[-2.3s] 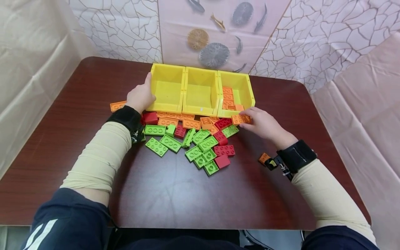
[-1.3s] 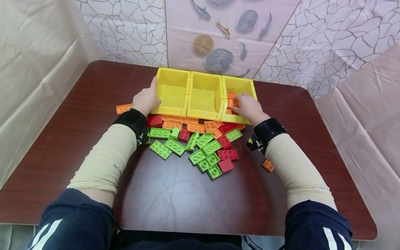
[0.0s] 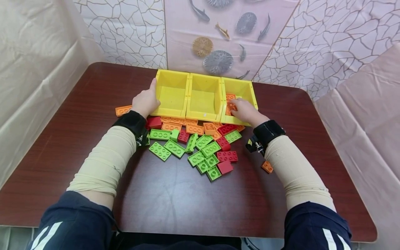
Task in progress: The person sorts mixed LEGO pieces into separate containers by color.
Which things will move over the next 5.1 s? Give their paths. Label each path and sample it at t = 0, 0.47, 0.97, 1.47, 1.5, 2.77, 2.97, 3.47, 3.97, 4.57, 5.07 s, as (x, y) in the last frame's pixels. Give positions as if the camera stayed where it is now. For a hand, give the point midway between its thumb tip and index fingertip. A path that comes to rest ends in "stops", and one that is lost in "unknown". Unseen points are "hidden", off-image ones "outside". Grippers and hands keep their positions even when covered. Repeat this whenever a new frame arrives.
small orange square brick: (267, 167) (267, 167) (267, 167) (267, 167) (267, 167) (270, 166) (270, 166) (266, 160) (254, 135) (240, 110) (235, 110)
right hand: (233, 107) (235, 114) (241, 129) (253, 143) (253, 143) (268, 165) (268, 164) (263, 158) (252, 135) (240, 113) (235, 112)

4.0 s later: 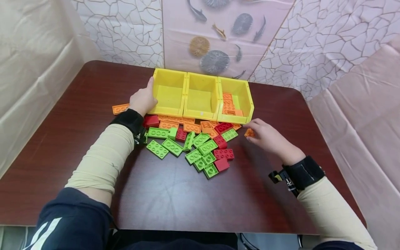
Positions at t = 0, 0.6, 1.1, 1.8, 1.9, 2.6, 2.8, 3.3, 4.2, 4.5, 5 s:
small orange square brick: (250, 133) (236, 109) (232, 109) (232, 110) (233, 110) (233, 112) (233, 112) (233, 112) (233, 112) hidden hidden
small orange brick: (237, 126) (237, 126) (237, 126) (237, 126) (237, 126) (237, 126) (237, 126) (238, 129) (245, 123) (243, 114) (241, 113)
right hand: (248, 133) (236, 112) (232, 111) (231, 111) (231, 111) (235, 116) (238, 124) (242, 133) (245, 125) (243, 116) (241, 114)

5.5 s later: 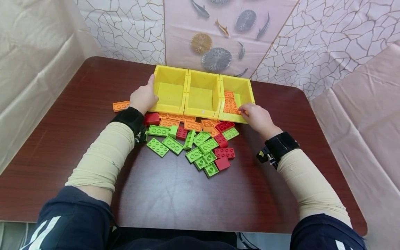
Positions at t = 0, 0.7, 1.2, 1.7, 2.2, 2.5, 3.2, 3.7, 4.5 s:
orange rectangular brick: (207, 125) (207, 125) (207, 125) (206, 125) (214, 118) (235, 108) (227, 92) (225, 94) (228, 95)
right hand: (243, 113) (217, 124) (206, 128) (207, 127) (219, 115) (236, 103) (228, 89) (225, 89) (226, 106)

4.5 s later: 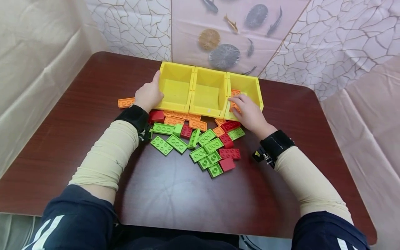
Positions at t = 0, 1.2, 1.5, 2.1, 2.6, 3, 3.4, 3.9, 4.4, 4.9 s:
orange rectangular brick: (219, 131) (219, 130) (228, 122) (240, 109) (237, 106) (237, 108) (237, 106) stops
right hand: (233, 105) (221, 131) (229, 123) (239, 111) (236, 109) (234, 110) (230, 117) (221, 128) (215, 126) (215, 125)

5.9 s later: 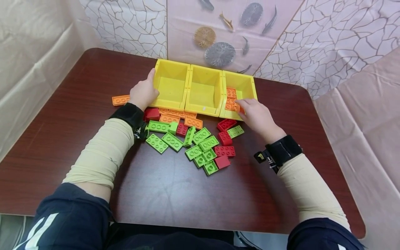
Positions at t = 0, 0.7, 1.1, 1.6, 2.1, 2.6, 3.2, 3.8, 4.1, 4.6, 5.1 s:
orange rectangular brick: (190, 115) (190, 115) (190, 115) (190, 115) (190, 115) (194, 114) (198, 113) (231, 99) (238, 95) (239, 98) (236, 99)
left hand: (159, 79) (159, 80) (159, 80) (160, 80) (176, 82) (205, 121) (206, 118) (234, 103) (239, 96) stops
right hand: (240, 108) (235, 106) (254, 92) (256, 93) stops

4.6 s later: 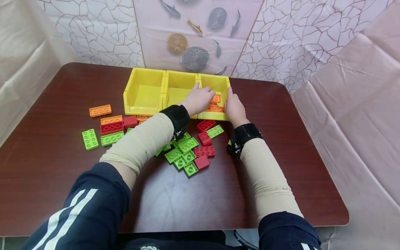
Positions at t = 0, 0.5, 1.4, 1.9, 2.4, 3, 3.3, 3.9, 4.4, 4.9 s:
orange rectangular brick: (172, 124) (172, 124) (172, 124) (172, 124) (166, 120) (166, 126) (167, 126) (170, 126) (187, 119) (209, 99)
left hand: (215, 98) (214, 99) (202, 103) (175, 117) (163, 123) (163, 127) (168, 125) (173, 127) (189, 120) (211, 101)

